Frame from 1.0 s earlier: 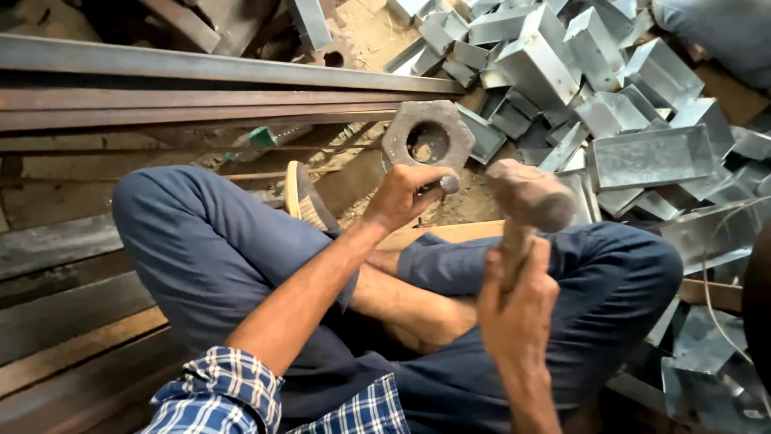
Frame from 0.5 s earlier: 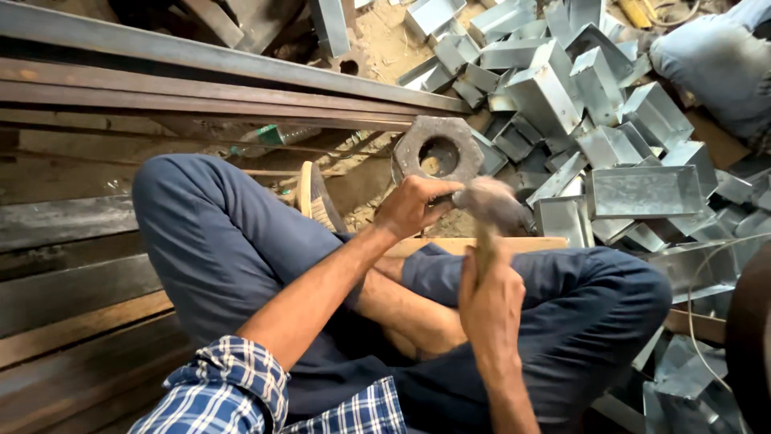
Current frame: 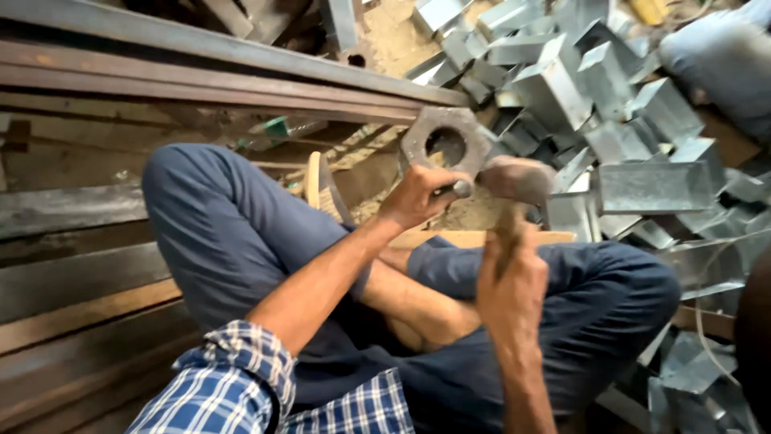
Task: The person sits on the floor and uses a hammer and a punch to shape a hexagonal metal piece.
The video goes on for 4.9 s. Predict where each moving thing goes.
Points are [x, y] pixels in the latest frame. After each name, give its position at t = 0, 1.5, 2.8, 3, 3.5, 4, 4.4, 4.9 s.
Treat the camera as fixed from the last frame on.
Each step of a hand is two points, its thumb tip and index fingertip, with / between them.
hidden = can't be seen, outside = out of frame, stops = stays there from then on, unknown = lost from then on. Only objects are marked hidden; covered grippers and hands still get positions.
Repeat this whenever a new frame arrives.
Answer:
hammer with wooden handle: [512, 215] [481, 207] [546, 265] [545, 260] [562, 73] [509, 104] [512, 95] [570, 183]
dark steel punch: [457, 189] [459, 182] [451, 139] [456, 138] [458, 143] [459, 146] [461, 141] [446, 134]
left hand: [459, 196]/[469, 177] [452, 189]/[465, 166] [464, 131]/[456, 126] [467, 135]/[460, 124] [468, 139]/[457, 136] [465, 137]/[456, 134] [464, 135]/[457, 133] [459, 123]/[455, 130]
right hand: [485, 235]/[502, 232] [468, 220]/[489, 217] [538, 274]/[526, 282] [540, 269]/[529, 277] [548, 78]/[557, 108] [511, 91]/[525, 125] [502, 109]/[521, 130] [569, 187]/[552, 203]

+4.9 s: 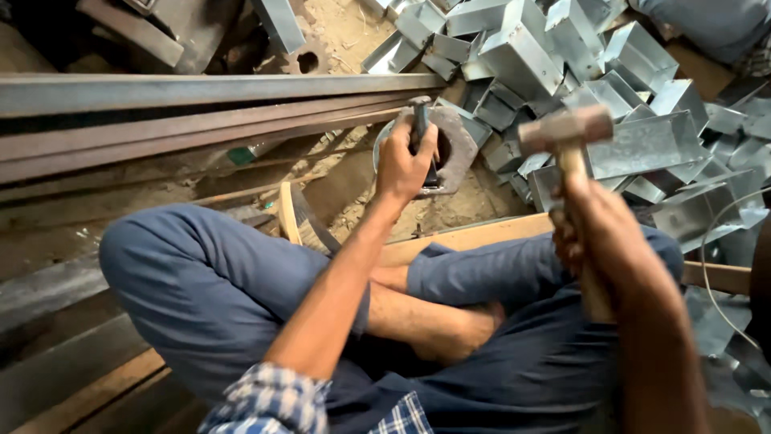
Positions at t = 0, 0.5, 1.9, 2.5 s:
hammer with wooden handle: [575, 175] [562, 243] [552, 223] [547, 227]
dark steel punch: [420, 130] [448, 250] [468, 295] [468, 295]
left hand: [435, 126]/[431, 132] [473, 270]/[466, 257] [436, 176]/[432, 178] [432, 179]/[429, 176]
right hand: [575, 181]/[558, 199] [558, 249]/[545, 263] [556, 231]/[538, 242] [554, 231]/[535, 241]

